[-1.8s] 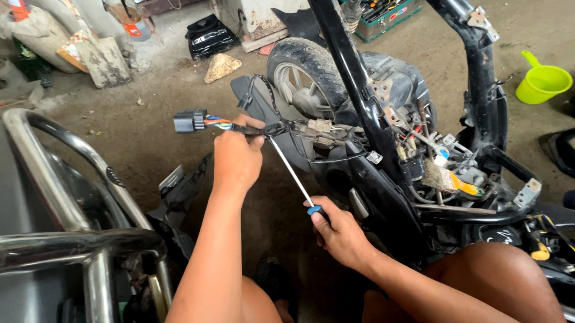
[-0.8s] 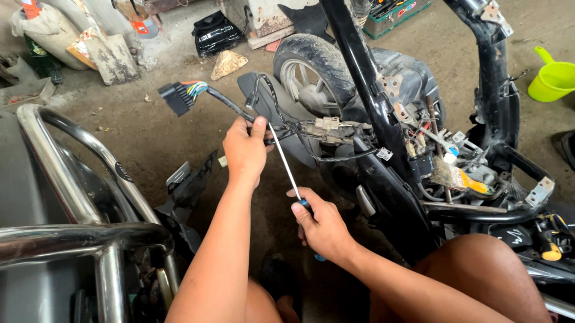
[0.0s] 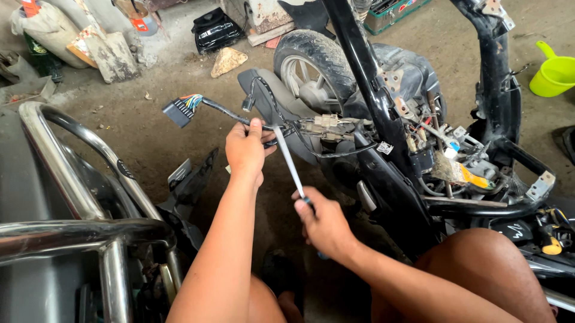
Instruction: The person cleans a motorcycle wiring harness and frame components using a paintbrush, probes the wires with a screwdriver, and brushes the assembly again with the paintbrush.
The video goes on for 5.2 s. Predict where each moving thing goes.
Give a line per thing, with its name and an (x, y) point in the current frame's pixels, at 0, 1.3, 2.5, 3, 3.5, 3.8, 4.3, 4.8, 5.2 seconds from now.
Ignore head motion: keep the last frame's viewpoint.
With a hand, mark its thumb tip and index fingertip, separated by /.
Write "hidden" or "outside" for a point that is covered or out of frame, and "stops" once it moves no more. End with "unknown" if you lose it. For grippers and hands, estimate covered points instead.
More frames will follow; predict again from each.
blue-handled screwdriver: (302, 195) (300, 195) (300, 199) (300, 192) (295, 196) (296, 198) (302, 194) (488, 118) (458, 136)
left hand: (256, 119)/(264, 126) (253, 120)/(263, 125) (251, 118)/(260, 122) (250, 119)/(259, 123) (249, 120)/(258, 124) (249, 120)/(258, 125) (249, 121)/(258, 124) (249, 122)/(255, 120) (247, 125)/(253, 121)
right hand: (295, 203)/(292, 198) (294, 204)/(292, 198) (296, 200)/(286, 202) (293, 201)/(291, 202) (287, 207)/(288, 207) (290, 204)/(291, 204) (297, 202)/(301, 197) (473, 129)/(485, 115) (452, 152)/(458, 136)

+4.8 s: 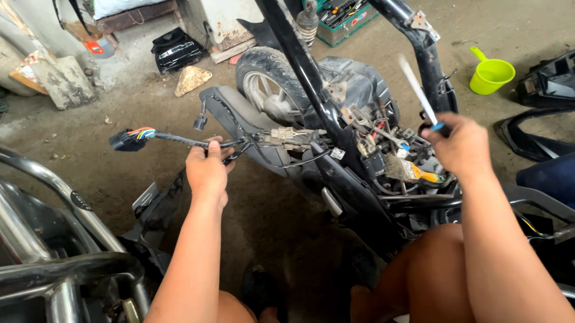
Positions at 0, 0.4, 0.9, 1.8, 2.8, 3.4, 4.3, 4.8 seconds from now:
blue-handled screwdriver: (435, 122) (414, 139) (428, 142) (417, 166) hidden hidden hidden hidden
paintbrush with yellow and green handle: (420, 174) (420, 174) (420, 174) (420, 174) (418, 128) (275, 193) (253, 165) (261, 175)
left hand: (214, 142)/(221, 139) (212, 145)/(218, 140) (213, 146)/(219, 141) (215, 146)/(221, 142) (216, 142)/(228, 146) (217, 144)/(230, 147) (215, 148)/(228, 154) (212, 149)/(227, 154)
right hand: (423, 133)/(432, 119) (410, 154)/(414, 139) (429, 156)/(426, 142) (417, 187)/(410, 161) (402, 124)/(425, 99) (291, 215)/(275, 182) (261, 174)/(264, 167) (265, 176)/(269, 174)

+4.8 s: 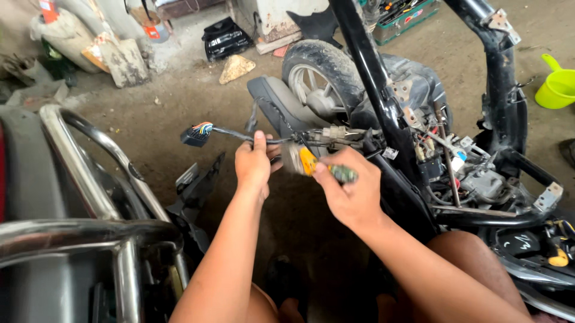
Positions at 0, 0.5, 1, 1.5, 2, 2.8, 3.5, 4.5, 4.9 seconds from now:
black wiring harness with connectors: (258, 140) (262, 139) (248, 139) (244, 140) (245, 142) (241, 140) (244, 140) (257, 138) (255, 143)
blue-handled screwdriver: hidden hidden hidden hidden hidden hidden hidden (338, 195) (297, 200)
paintbrush with yellow and green handle: (311, 163) (305, 161) (524, 106) (534, 178) stops
left hand: (259, 133)/(271, 140) (262, 132)/(274, 138) (251, 130)/(263, 133) (247, 132)/(259, 135) (243, 133)/(256, 138) (242, 132)/(254, 135) (246, 132)/(257, 135) (256, 127)/(270, 135) (253, 131)/(270, 140)
right hand: (317, 164)/(321, 163) (312, 167)/(314, 163) outside (558, 190)/(560, 195) outside (424, 226)/(432, 222) (445, 218)/(449, 217) (328, 193)/(327, 194) (289, 191)/(296, 197)

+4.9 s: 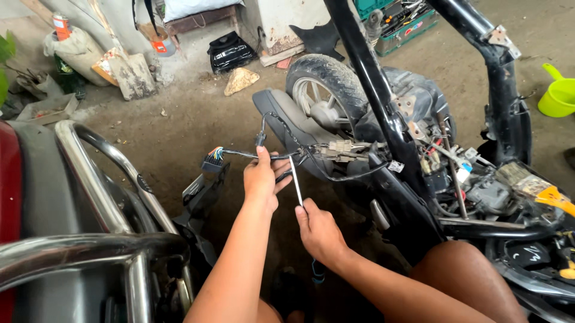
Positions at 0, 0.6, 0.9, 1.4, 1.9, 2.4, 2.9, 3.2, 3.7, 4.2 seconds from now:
blue-handled screwdriver: (305, 215) (309, 211) (305, 214) (305, 211) (304, 212) (307, 210) (302, 215) (293, 221) (351, 189) hidden
left hand: (260, 145)/(277, 154) (259, 146)/(278, 155) (260, 146)/(278, 154) (260, 146)/(279, 154) (261, 145)/(278, 154) (260, 144)/(278, 151) (241, 150)/(276, 151) (238, 150)/(273, 150) (245, 145)/(269, 148) (254, 146)/(260, 145)
right hand: (298, 206)/(304, 212) (302, 204)/(309, 211) (300, 203)/(306, 210) (302, 201)/(307, 205) (301, 201)/(307, 206) (303, 197)/(308, 203) (290, 204)/(297, 211) (282, 213)/(291, 218) (340, 180)/(352, 182) (436, 170)/(437, 158)

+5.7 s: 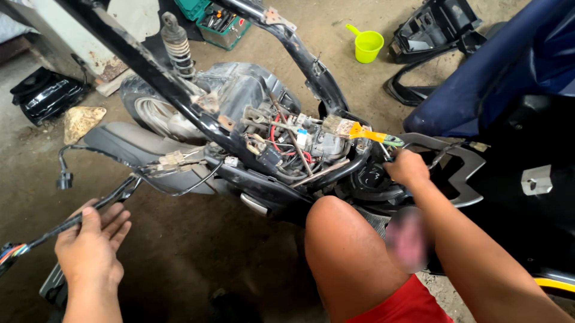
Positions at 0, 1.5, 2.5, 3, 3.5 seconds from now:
black wiring harness with connectors: (88, 212) (109, 201) (107, 215) (111, 210) (115, 208)
blue-handled screwdriver: (390, 161) (365, 178) stops
paintbrush with yellow and green handle: (361, 133) (359, 134) (70, 221) (102, 214) (102, 164)
left hand: (87, 208)/(97, 202) (106, 196)/(115, 190) (64, 219)/(127, 192) (62, 217)/(129, 187) (112, 202)/(124, 192)
right hand: (385, 167)/(393, 156) (382, 133)/(388, 126) (146, 206)/(141, 199) (168, 197)/(165, 193) (169, 150)/(168, 140)

